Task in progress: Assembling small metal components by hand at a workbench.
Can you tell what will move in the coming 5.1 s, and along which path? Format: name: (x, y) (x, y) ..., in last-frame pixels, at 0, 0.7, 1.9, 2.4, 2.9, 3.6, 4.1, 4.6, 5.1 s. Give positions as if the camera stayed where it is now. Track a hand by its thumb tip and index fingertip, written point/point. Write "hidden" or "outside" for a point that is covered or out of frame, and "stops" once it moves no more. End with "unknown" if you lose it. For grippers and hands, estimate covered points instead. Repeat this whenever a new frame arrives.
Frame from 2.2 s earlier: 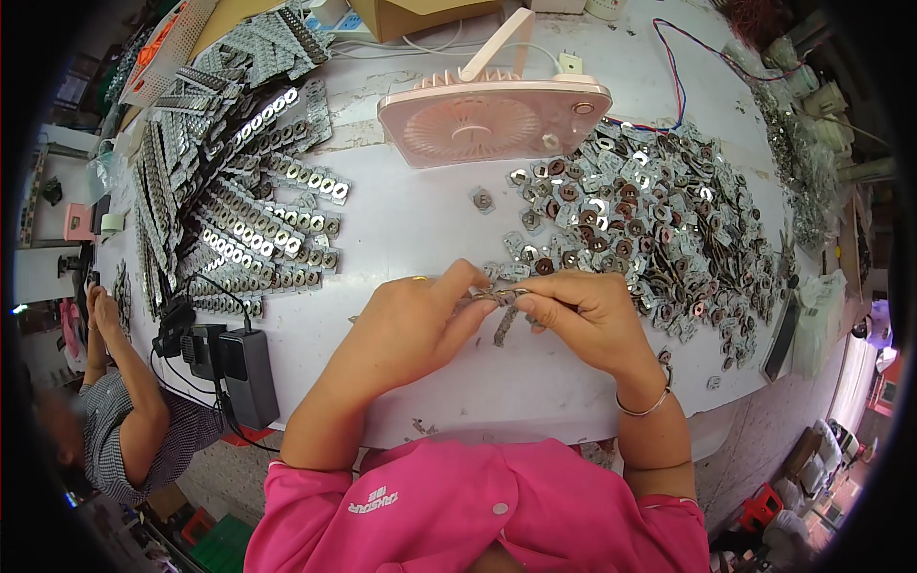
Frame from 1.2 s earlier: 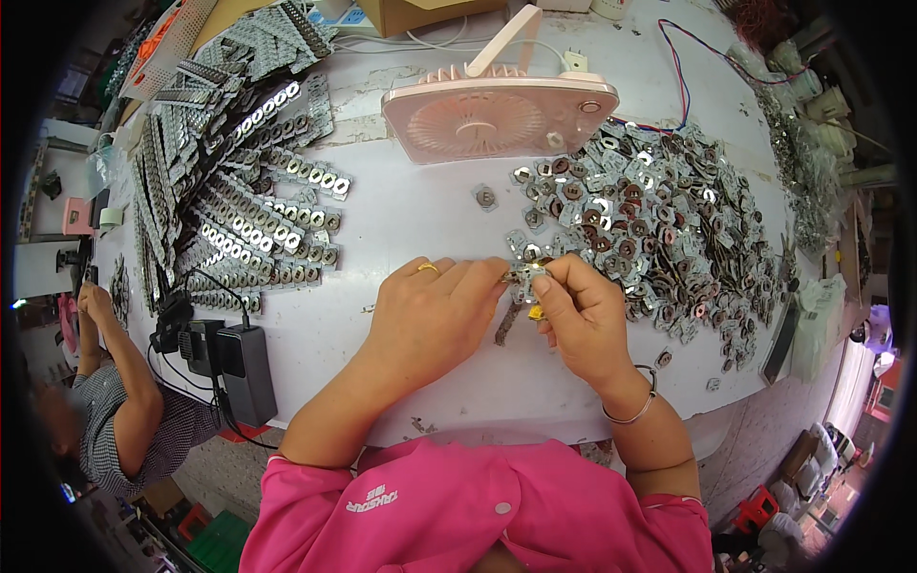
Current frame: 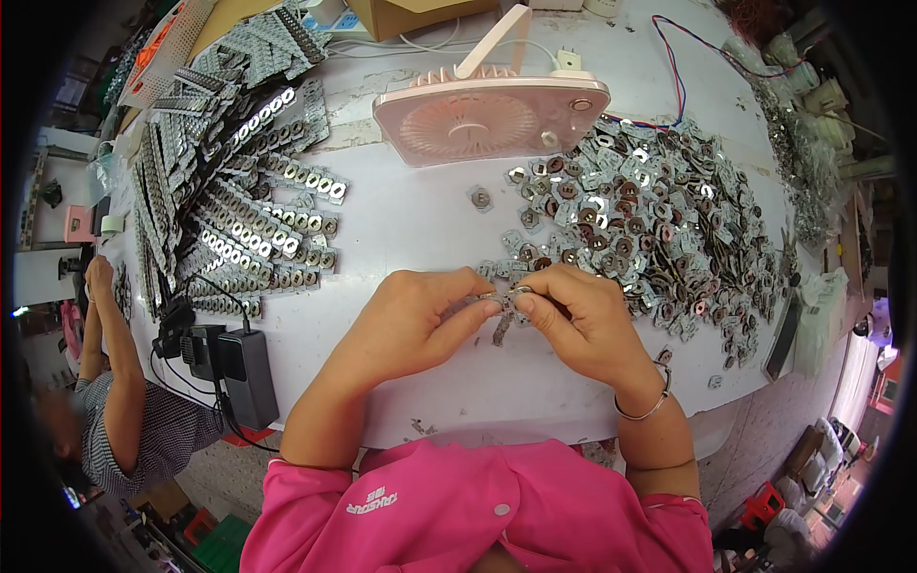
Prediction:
stamped metal strip: (490, 297) (505, 271) (472, 323) (514, 276) (521, 286) (469, 319) (473, 295) (506, 295) (461, 294)
left hand: (483, 310)/(484, 305) (496, 287)/(495, 268) (483, 331)/(484, 320) (499, 286)/(499, 274) (503, 305)/(505, 296) (472, 331)/(479, 310) (477, 309)/(479, 292) (483, 309)/(490, 297) (472, 299)/(468, 285)
right hand: (524, 303)/(528, 297) (535, 278)/(536, 290) (513, 311)/(503, 315) (534, 281)/(537, 287) (539, 288)/(540, 300) (518, 322)/(512, 322) (516, 285)/(512, 296) (518, 284)/(518, 296) (530, 296)/(528, 279)

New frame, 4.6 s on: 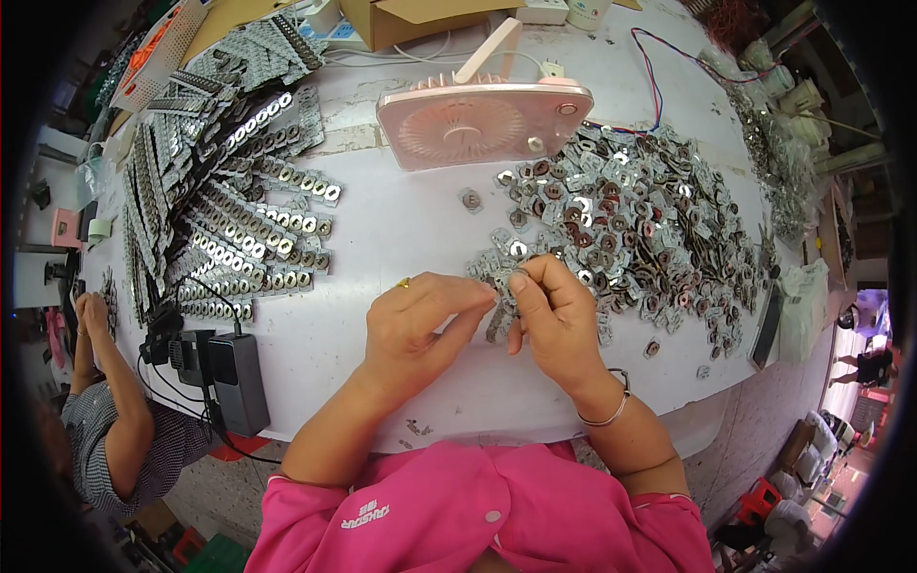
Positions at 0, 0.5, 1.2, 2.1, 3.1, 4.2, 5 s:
stamped metal strip: (499, 291) (455, 292) (431, 294) (430, 290) (495, 282) (461, 301) (508, 287)
left hand: (477, 305)/(485, 291) (466, 296)/(461, 283) (440, 294)/(426, 287) (433, 290)/(436, 278) (491, 296)/(498, 281) (474, 312)/(466, 298) (486, 304)/(490, 287)
right hand: (510, 280)/(509, 292) (521, 292)/(519, 276) (485, 303)/(478, 287) (494, 282)/(498, 291) (525, 271)/(528, 281) (502, 305)/(499, 303) (526, 285)/(524, 299)

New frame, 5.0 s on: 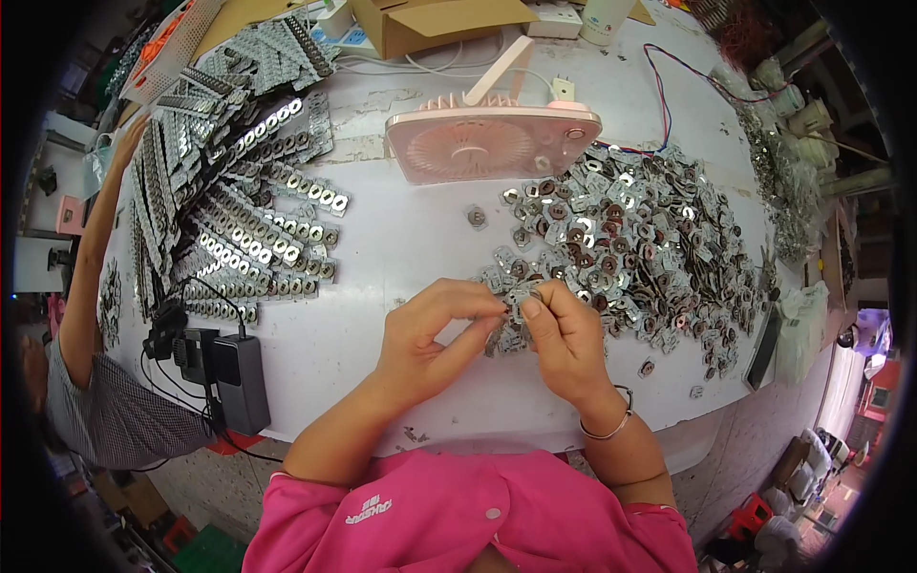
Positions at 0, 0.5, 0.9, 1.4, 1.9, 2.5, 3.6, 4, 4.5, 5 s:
stamped metal strip: (509, 305) (510, 308) (471, 296) (484, 342) (495, 294) (463, 288) (500, 303) (510, 306) (499, 316) (504, 310)
left hand: (487, 321)/(491, 305) (490, 321)/(498, 304) (480, 304)/(480, 284) (479, 342)/(479, 325) (469, 307)/(475, 293) (457, 301)/(457, 280) (479, 316)/(487, 298) (487, 316)/(495, 301) (486, 325)/(498, 303) (488, 320)/(491, 296)
right hand: (526, 304)/(524, 317) (529, 298)/(520, 315) (540, 286)/(546, 275) (512, 335)/(505, 350) (512, 309)/(509, 326) (517, 294)/(519, 290) (511, 310)/(515, 321) (524, 304)/(521, 312) (510, 323)/(501, 323) (515, 303)/(506, 316)

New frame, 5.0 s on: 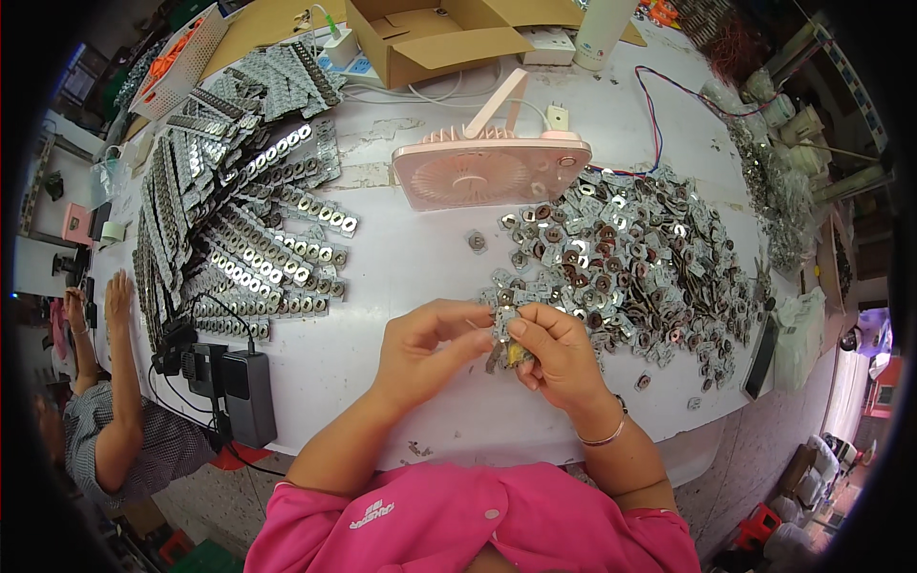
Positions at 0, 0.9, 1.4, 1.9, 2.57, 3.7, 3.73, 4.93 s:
long stamped metal strip: hidden (308, 209) (308, 227) (278, 230) (305, 353) (424, 291) (432, 296) (422, 343)
left hand: (485, 338)/(488, 315) (324, 228)/(336, 211) (317, 231)/(314, 225) (287, 235)/(287, 216) (158, 332)/(175, 331) (447, 297)/(455, 259) (464, 293)/(471, 257) (472, 350)/(480, 326)
right hand: (510, 322)/(502, 334) (484, 349)/(482, 354) (499, 338)/(497, 343) (506, 332)/(496, 340) (500, 334)/(476, 333) (512, 334)/(512, 341) (515, 336)/(515, 341) (507, 334)/(507, 343)

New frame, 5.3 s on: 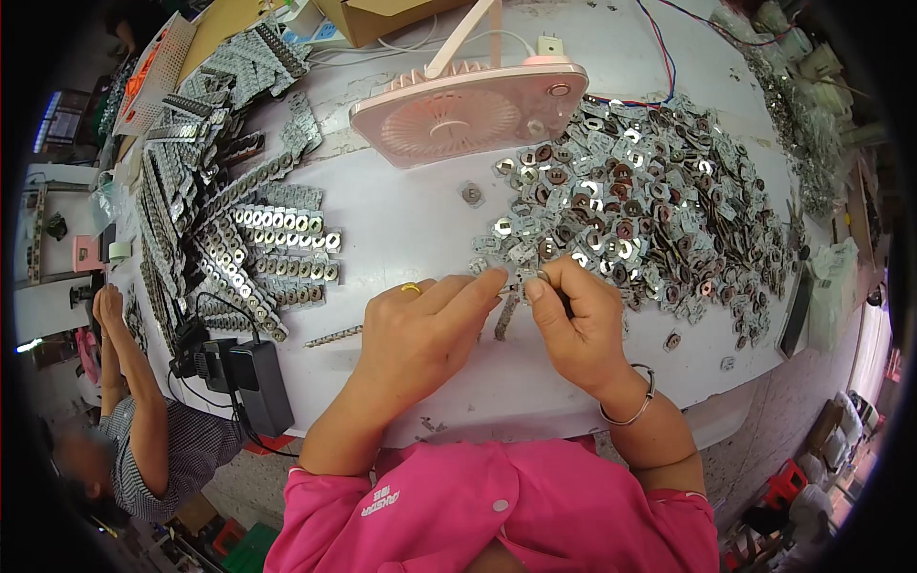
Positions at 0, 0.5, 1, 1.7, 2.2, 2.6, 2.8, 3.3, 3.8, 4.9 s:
long stamped metal strip: (423, 308) (428, 306) (416, 316) (420, 327) (419, 303) (423, 299) (418, 310) (407, 329) (413, 310) (420, 305)
left hand: (485, 301)/(497, 274) (490, 299)/(504, 269) (474, 308)/(478, 286) (483, 326)/(482, 318) (493, 293)/(488, 276) (479, 294)/(490, 262) (473, 301)/(475, 277) (470, 335)/(464, 328) (480, 304)/(483, 292) (478, 297)/(481, 276)
right hand: (530, 285)/(536, 293) (537, 275)/(542, 295) (526, 305)/(527, 298) (517, 310)/(515, 326) (527, 287)/(529, 302) (562, 256)/(568, 253) (528, 298)/(526, 282) (503, 328)/(507, 328) (523, 291)/(536, 305) (526, 288)/(535, 313)

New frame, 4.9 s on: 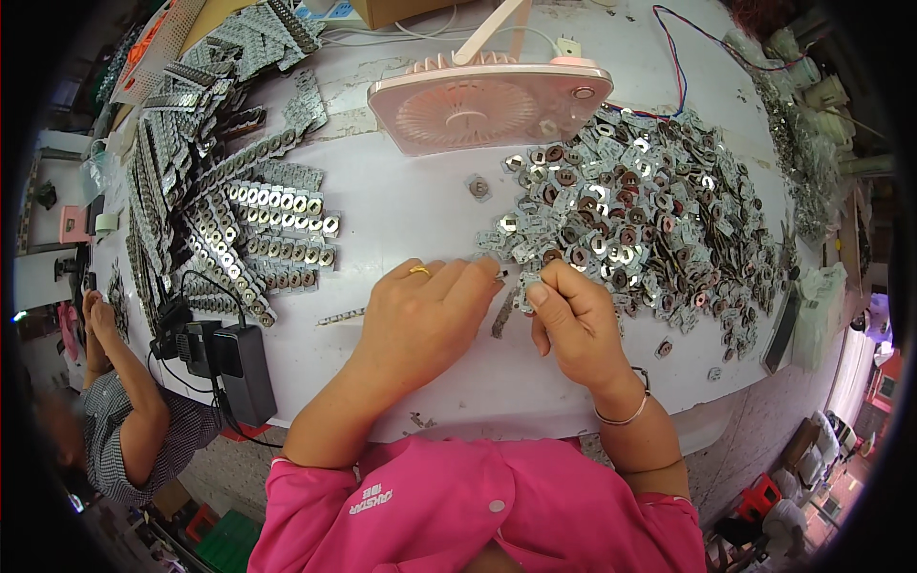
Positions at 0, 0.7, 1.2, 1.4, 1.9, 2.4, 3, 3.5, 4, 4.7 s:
long stamped metal strip: (420, 297) (422, 298) (416, 299) (414, 308) (435, 327) (420, 294) (429, 283) (466, 331) (443, 291) (469, 298)
left hand: (479, 292)/(484, 271) (506, 312)/(510, 254) (471, 298)/(481, 285) (469, 315)/(470, 305) (493, 344)/(496, 336) (484, 293)/(489, 275) (478, 289)/(493, 263) (487, 345)/(490, 342) (500, 290)/(495, 274) (484, 310)/(481, 293)
right hand: (530, 286)/(536, 313) (583, 255)/(570, 281) (530, 296)/(536, 296) (521, 314)/(524, 310) (522, 321)/(522, 339) (531, 287)/(539, 301) (549, 266)/(551, 260) (520, 322)/(515, 336) (536, 288)/(541, 301) (530, 304)/(529, 295)

